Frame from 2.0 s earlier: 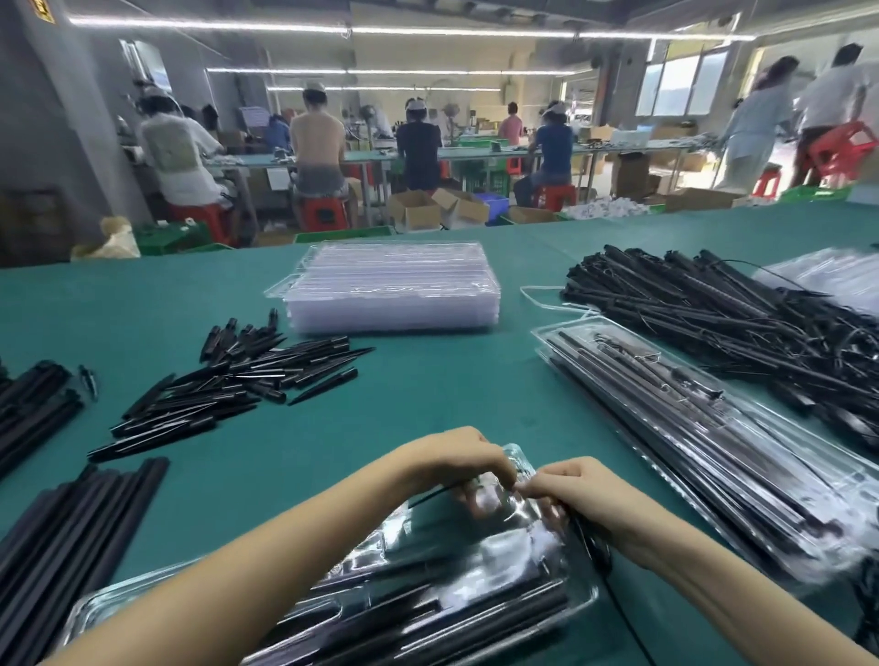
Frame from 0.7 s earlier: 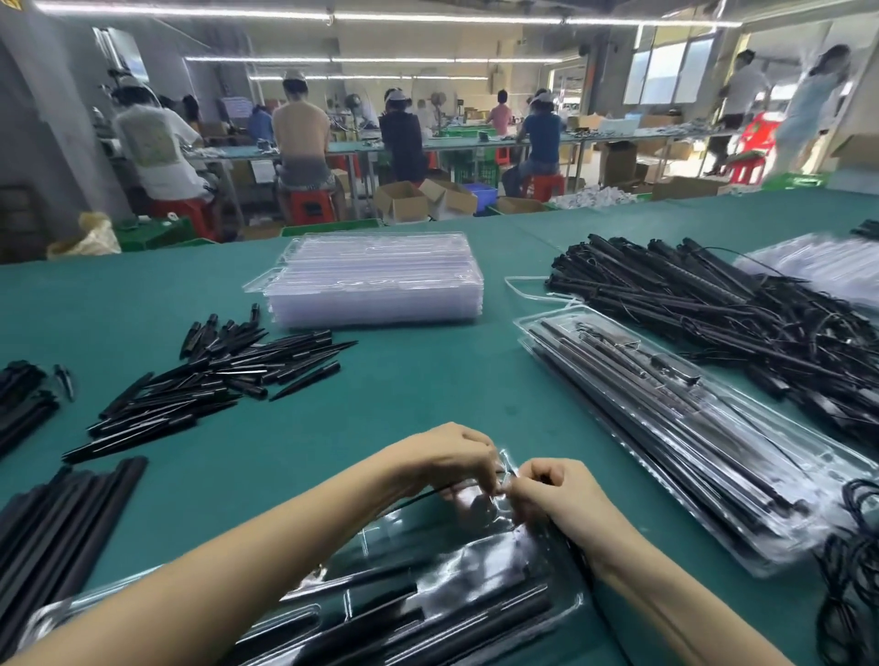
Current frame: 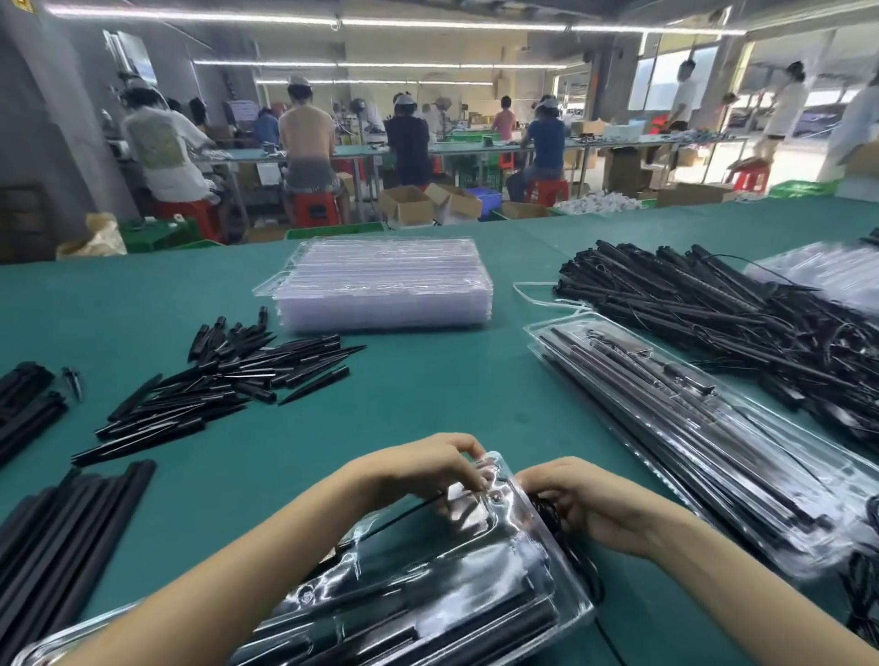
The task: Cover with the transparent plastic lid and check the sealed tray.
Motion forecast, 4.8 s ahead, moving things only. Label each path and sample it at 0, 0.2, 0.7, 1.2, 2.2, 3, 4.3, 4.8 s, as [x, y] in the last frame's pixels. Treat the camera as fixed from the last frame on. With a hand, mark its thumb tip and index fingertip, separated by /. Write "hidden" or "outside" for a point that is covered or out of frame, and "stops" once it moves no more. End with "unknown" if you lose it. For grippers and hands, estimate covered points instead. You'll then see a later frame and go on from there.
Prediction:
clear plastic tray packed with black lamp parts: [378, 588] [365, 595] [361, 600] [368, 601] [362, 603] [355, 608] stops
black bundled USB cable: [571, 547] [564, 553] [573, 571] [580, 593] [570, 528] [581, 557] hidden hidden
left hand: [477, 489]/[483, 472] [482, 478]/[488, 468] [487, 457]/[493, 459] [489, 464]/[498, 461] [488, 498]/[497, 483] [486, 497]/[495, 482] [480, 499]/[479, 505] [467, 502]/[468, 504]
right hand: [503, 494]/[499, 505] [494, 506]/[490, 519] [483, 511]/[504, 528] [496, 529]/[505, 534] [591, 436]/[552, 429] [496, 504]/[485, 488] [483, 495]/[493, 513] [467, 489]/[487, 523]

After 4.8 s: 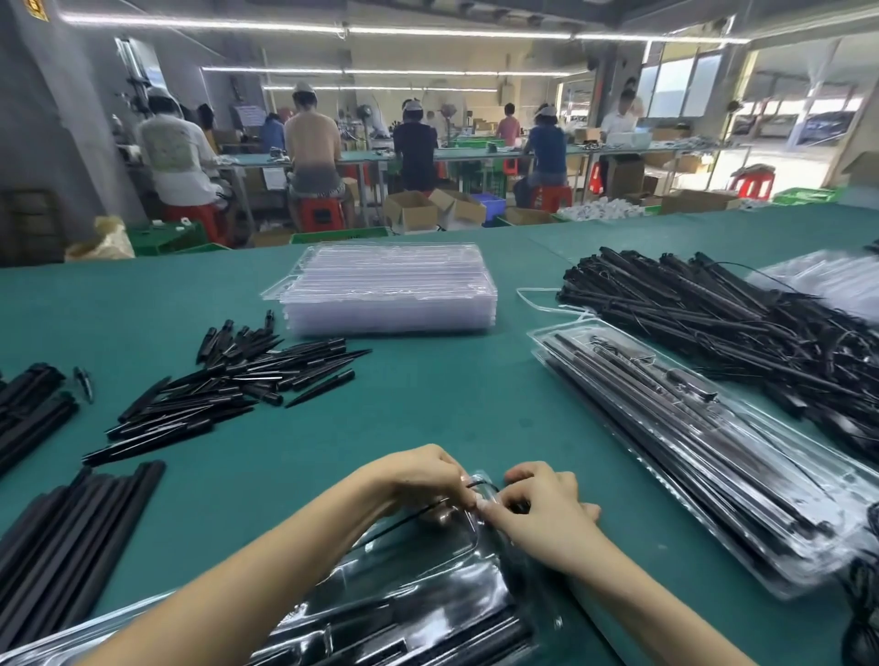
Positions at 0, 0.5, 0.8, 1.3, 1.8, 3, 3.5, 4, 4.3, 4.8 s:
clear plastic tray packed with black lamp parts: [357, 601] [349, 604] [346, 605] [351, 605] [353, 604] [354, 615] [404, 596] [378, 587] [418, 562] [481, 529]
black bundled USB cable: hidden hidden hidden hidden hidden [562, 552] [512, 468] [470, 399] [321, 423] [241, 514]
left hand: [471, 504]/[472, 506] [474, 502]/[467, 503] [474, 502]/[471, 496] [476, 504]/[477, 502] [478, 505]/[477, 500] [478, 503]/[471, 506] [463, 463]/[462, 474] [403, 445]/[405, 449] [291, 475]/[304, 468] [274, 561]/[286, 550]
right hand: [471, 491]/[491, 524] [470, 504]/[491, 525] [462, 509]/[474, 515] [467, 505]/[493, 509] [467, 512]/[495, 530] [502, 491]/[498, 497] [572, 520]/[570, 469] [562, 359]/[565, 396] [443, 368]/[443, 351] outside/[358, 570]

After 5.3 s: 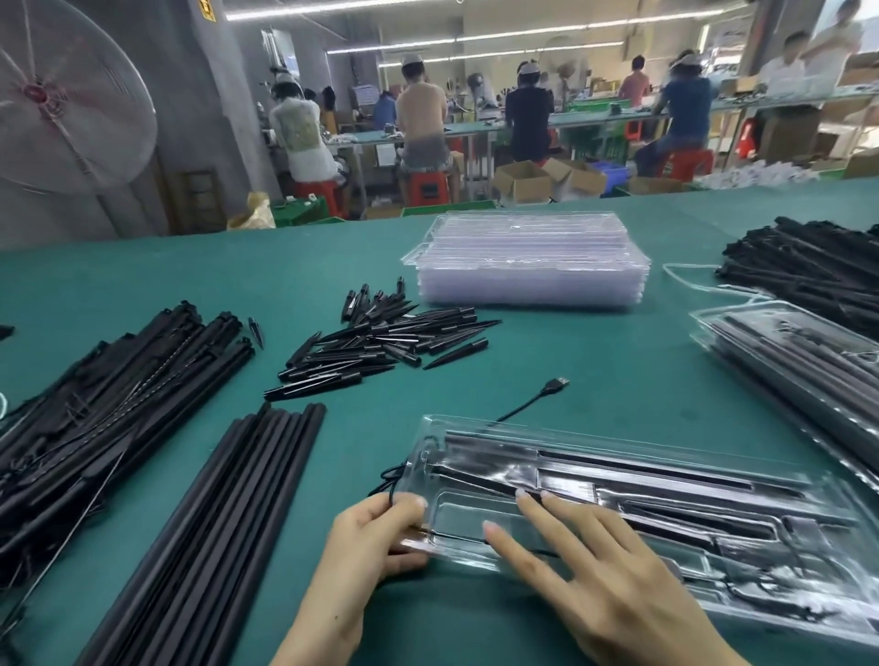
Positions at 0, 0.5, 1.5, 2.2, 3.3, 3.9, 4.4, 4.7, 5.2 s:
clear plastic tray packed with black lamp parts: [618, 519] [617, 524] [590, 531] [600, 540] [596, 541] [595, 541] [605, 547] [606, 538] [585, 556]
black bundled USB cable: [389, 479] [382, 481] [373, 486] [378, 490] [376, 506] [324, 557] [290, 550] [293, 544] [296, 551]
left hand: [426, 501]/[435, 516] [422, 513]/[427, 527] [399, 532]/[425, 511] [369, 525]/[391, 528] [398, 506]/[361, 479] [350, 567]/[328, 488] [350, 561]/[370, 577] [405, 551]/[387, 546] [397, 539]/[366, 530]
right hand: [564, 536]/[498, 521] [550, 548]/[488, 533] [427, 556]/[422, 533] [406, 539]/[414, 557] [414, 532]/[425, 577] [406, 592]/[411, 572] [451, 567]/[446, 603] [455, 530]/[403, 551] [403, 568]/[358, 507]

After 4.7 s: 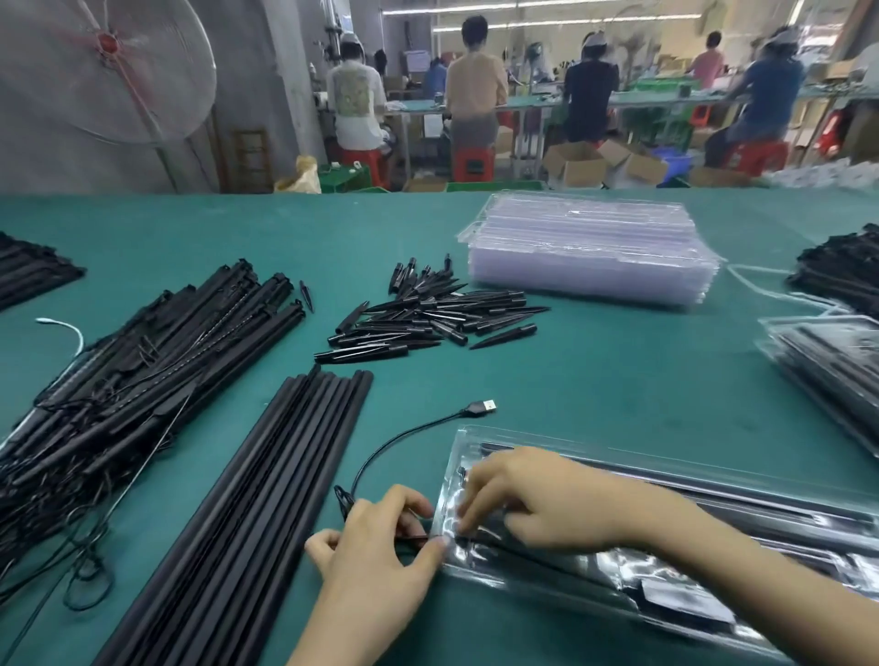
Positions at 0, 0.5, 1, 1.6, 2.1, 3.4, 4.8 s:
clear plastic tray packed with black lamp parts: [659, 538] [634, 552] [616, 550] [631, 542] [622, 551] [668, 546] [691, 496]
black bundled USB cable: [346, 501] [348, 508] [348, 507] [379, 556] [379, 556] [385, 551] [441, 515]
left hand: [451, 522]/[434, 515] [443, 509]/[415, 497] [431, 510]/[412, 476] [462, 512]/[424, 455] [475, 521]/[442, 447] [468, 511]/[453, 495] [471, 466]/[462, 437]
right hand: [503, 509]/[449, 522] [446, 537]/[405, 475] [448, 543]/[420, 469] [452, 538]/[429, 472] [454, 538]/[426, 425] [819, 489]/[784, 482] outside

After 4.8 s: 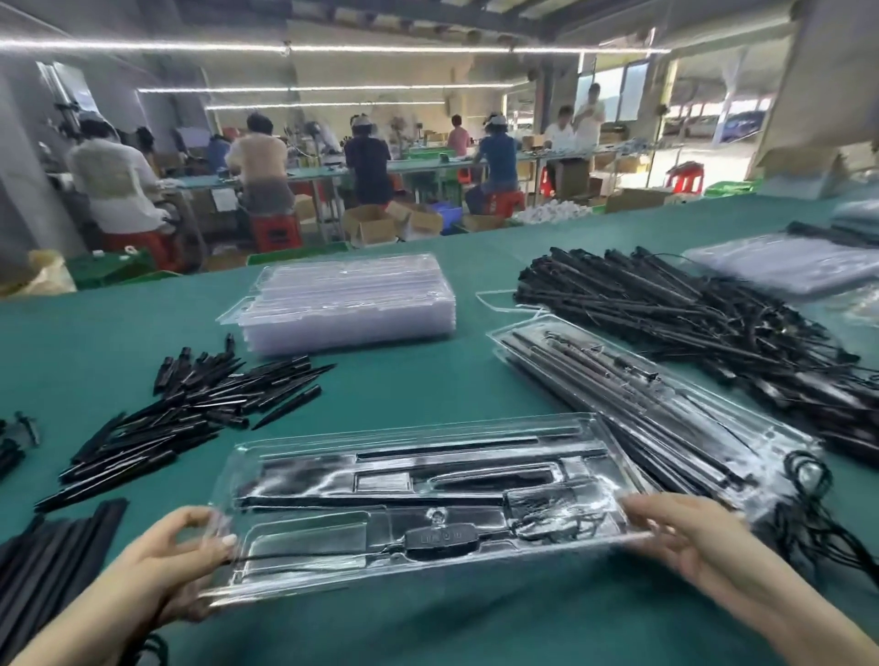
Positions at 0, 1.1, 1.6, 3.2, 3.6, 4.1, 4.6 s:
clear plastic tray packed with black lamp parts: [426, 503] [375, 502] [385, 480] hidden [761, 366] [698, 369] [669, 377]
black bundled USB cable: [148, 645] outside hidden hidden hidden hidden hidden
left hand: [225, 564]/[224, 534] [210, 581]/[213, 560] [275, 576]/[256, 558] [701, 496]/[634, 424] [661, 405]/[628, 413] [644, 403]/[572, 389] [619, 393]/[564, 382]
right hand: [621, 510]/[606, 517] [578, 487]/[572, 507] [506, 457]/[486, 452] [668, 275]/[666, 313] [638, 345]/[663, 351] [637, 358]/[648, 357] [632, 356]/[638, 347]

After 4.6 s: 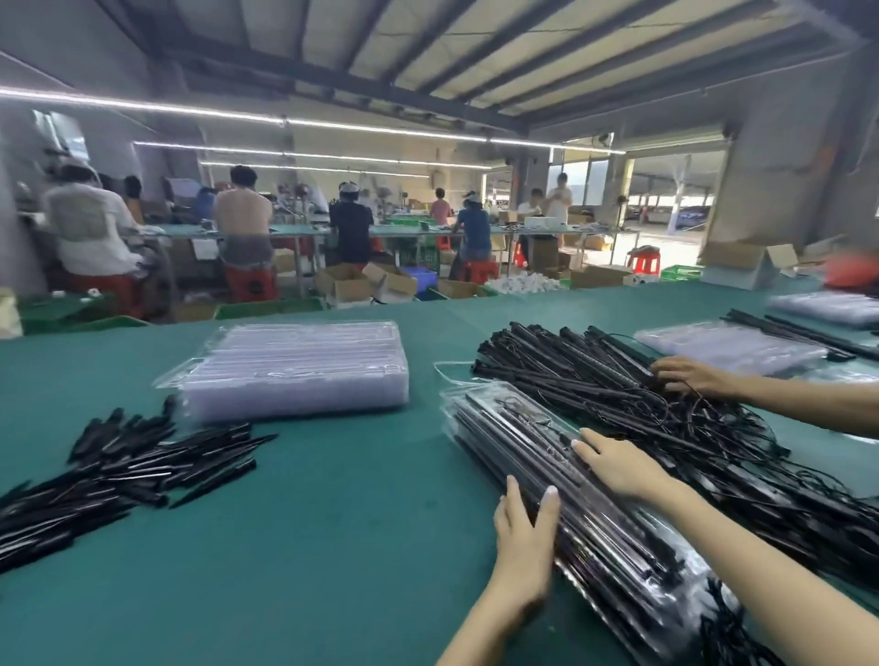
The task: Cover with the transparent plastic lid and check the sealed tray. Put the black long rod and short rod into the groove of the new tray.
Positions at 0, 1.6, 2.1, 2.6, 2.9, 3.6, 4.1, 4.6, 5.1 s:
clear plastic tray packed with black lamp parts: [570, 488] [515, 430] stops
long black rod: hidden hidden hidden hidden outside [264, 521] [279, 577] stops

